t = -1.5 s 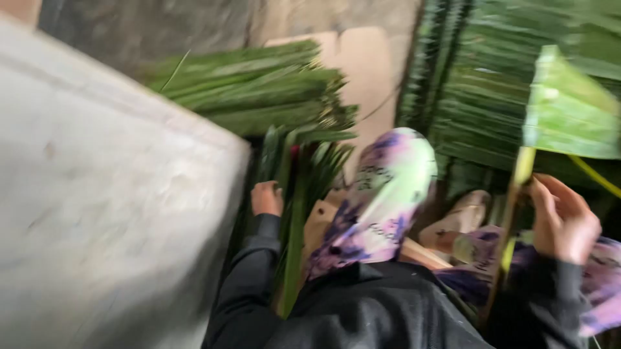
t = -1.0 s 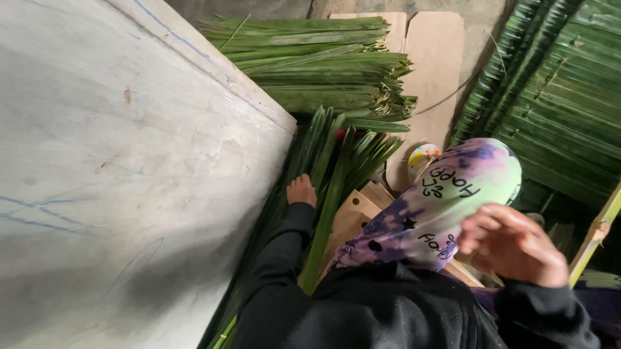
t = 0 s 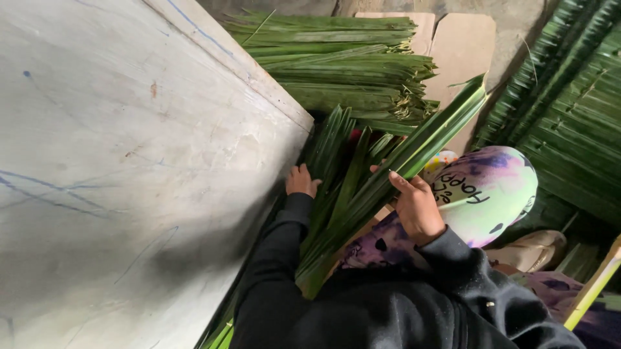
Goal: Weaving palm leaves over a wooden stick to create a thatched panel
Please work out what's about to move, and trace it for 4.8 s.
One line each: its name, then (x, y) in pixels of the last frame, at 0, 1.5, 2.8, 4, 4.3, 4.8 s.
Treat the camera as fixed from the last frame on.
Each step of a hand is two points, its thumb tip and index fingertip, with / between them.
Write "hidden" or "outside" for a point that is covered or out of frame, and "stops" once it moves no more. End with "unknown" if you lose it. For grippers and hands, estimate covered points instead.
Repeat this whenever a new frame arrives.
thatched leaf panel on wooden stick: (596, 283) (596, 283) (596, 283) outside outside outside
bunch of long palm leaves: (400, 167) (387, 154) (494, 197) (526, 172) (524, 178) (511, 171)
left hand: (320, 181)/(302, 164) (362, 185)/(357, 163) outside (564, 166)/(573, 153) (557, 167)/(561, 158) (557, 165)/(558, 154)
right hand: (388, 170)/(383, 162) (384, 172)/(384, 170) outside (559, 219)/(559, 215) (594, 209)/(569, 207) outside/(590, 186)

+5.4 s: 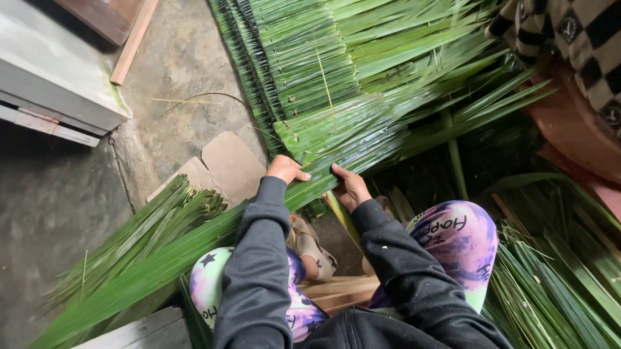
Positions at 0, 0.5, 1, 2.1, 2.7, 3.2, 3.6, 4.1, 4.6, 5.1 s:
bunch of long palm leaves: (320, 178) (321, 181) (317, 182) (313, 182) (313, 181) (314, 181) (314, 181) (315, 182) (319, 178) (350, 164)
left hand: (309, 179)/(305, 171) (308, 183)/(296, 176) (308, 180)/(297, 177) (303, 182)/(294, 169) (302, 181)/(293, 167) (304, 181)/(293, 167) (305, 182)/(294, 167) (304, 181)/(295, 169) (305, 184)/(282, 185) (309, 181)/(290, 190)

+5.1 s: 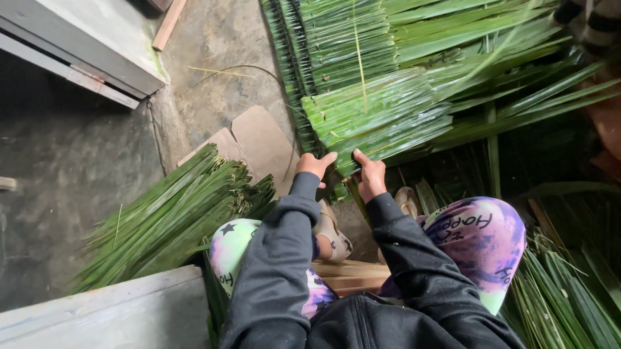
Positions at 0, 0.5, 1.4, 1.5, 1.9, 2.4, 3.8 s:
bunch of long palm leaves: (380, 143) (382, 143) (374, 147) (372, 148) (376, 152) (379, 158) (374, 141)
left hand: (337, 155)/(317, 163) (347, 147)/(332, 147) (341, 146)/(331, 148) (341, 147)/(331, 149) (349, 150)/(340, 152) (308, 119)/(305, 119) (317, 118)/(307, 111)
right hand: (355, 148)/(362, 153) (353, 146)/(360, 155) (398, 116)/(392, 128) (391, 121)/(386, 135) (395, 125)/(394, 132) (400, 141)/(397, 147) (400, 114)/(400, 124)

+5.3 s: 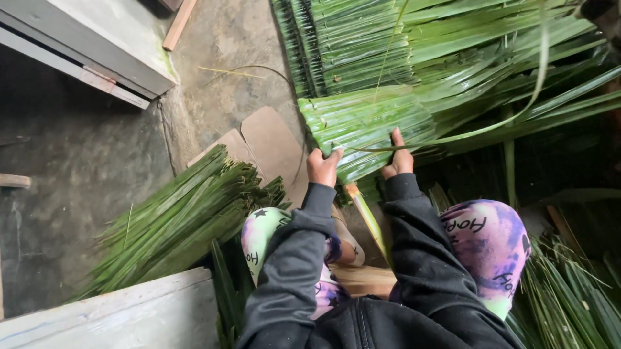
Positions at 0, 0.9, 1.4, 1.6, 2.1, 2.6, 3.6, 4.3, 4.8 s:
thatched leaf panel on wooden stick: (367, 124) (367, 124) (360, 130) (363, 131) (373, 134) (373, 133) (363, 137) (365, 134) (364, 132)
thin yellow-green stitching strip: (495, 126) (495, 126) (495, 126) (495, 126) (495, 126) (495, 126) (437, 191) (443, 211) (434, 218)
left hand: (341, 152)/(332, 155) (344, 152)/(333, 153) (342, 155)/(328, 152) (324, 151)/(313, 140) (360, 125)/(360, 121) (363, 113)/(360, 108) (339, 161)/(332, 160) (338, 160)/(334, 162) (341, 156)/(341, 153)
right hand: (396, 126)/(393, 135) (398, 127)/(405, 135) (351, 148)/(350, 154) (351, 149)/(351, 155) (352, 155)/(352, 159) (351, 155)/(351, 157) (351, 154)/(354, 160) stops

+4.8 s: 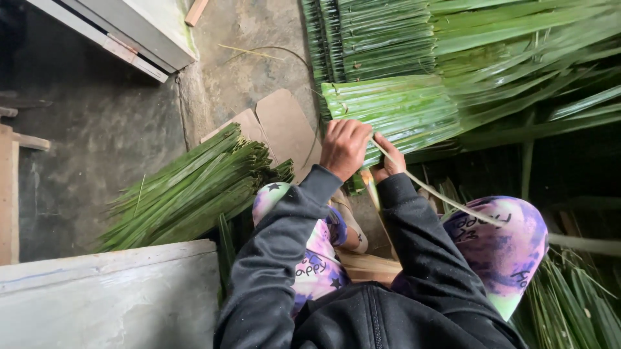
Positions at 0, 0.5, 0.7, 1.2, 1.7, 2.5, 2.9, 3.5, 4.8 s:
thatched leaf panel on wooden stick: (392, 111) (391, 111) (390, 111) (393, 105) (390, 109) (390, 108) (388, 106) (391, 110) (413, 115)
thin yellow-green stitching strip: (456, 205) (494, 167) (495, 160) (488, 148) (492, 147) (489, 161) (481, 178) (480, 182) (266, 71)
left hand: (369, 131)/(369, 128) (331, 135)/(337, 129) (345, 144)/(351, 138) (341, 182)/(342, 170) (343, 165)/(345, 160) (355, 158)/(356, 153) (355, 155)/(357, 150) (355, 153)/(356, 150) (60, 14)/outside
right hand: (379, 131)/(379, 137) (380, 130)/(379, 132) (378, 131)/(378, 130) (381, 128)/(384, 124) (379, 129)/(382, 125) (380, 129)/(382, 126) (378, 128)/(381, 127) (383, 127)/(384, 128) (387, 136)/(398, 148)

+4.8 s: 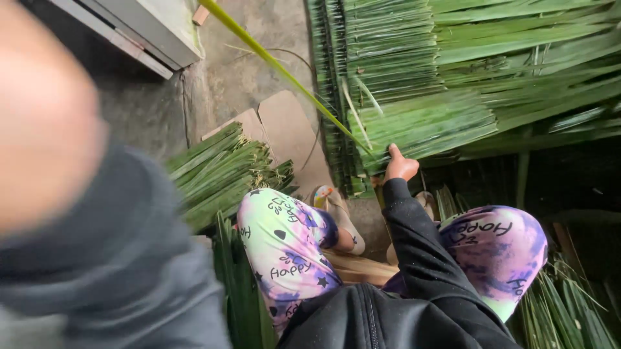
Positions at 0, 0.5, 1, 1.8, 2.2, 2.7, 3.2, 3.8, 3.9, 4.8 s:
thin yellow-green stitching strip: (287, 76) (253, 84) (339, 77) (399, 58) (410, 57) (423, 238) (388, 180) (416, 130) (444, 91) (394, 182)
left hand: (100, 13)/outside outside (362, 108)/(360, 105) (367, 125)/(364, 123) (381, 164)/(384, 158) (446, 272)/(443, 265) (416, 210)/(416, 211) (399, 150)/(402, 164) (411, 163)/(409, 171) (445, 243)/(441, 218)
right hand: (389, 145)/(399, 157) (391, 141)/(395, 151) (387, 145)/(392, 151) (389, 145)/(392, 152) (389, 141)/(395, 144) (397, 143)/(396, 143) (396, 137)/(395, 145) (397, 138)/(400, 145) (397, 136)/(401, 144) (400, 129)/(392, 134)

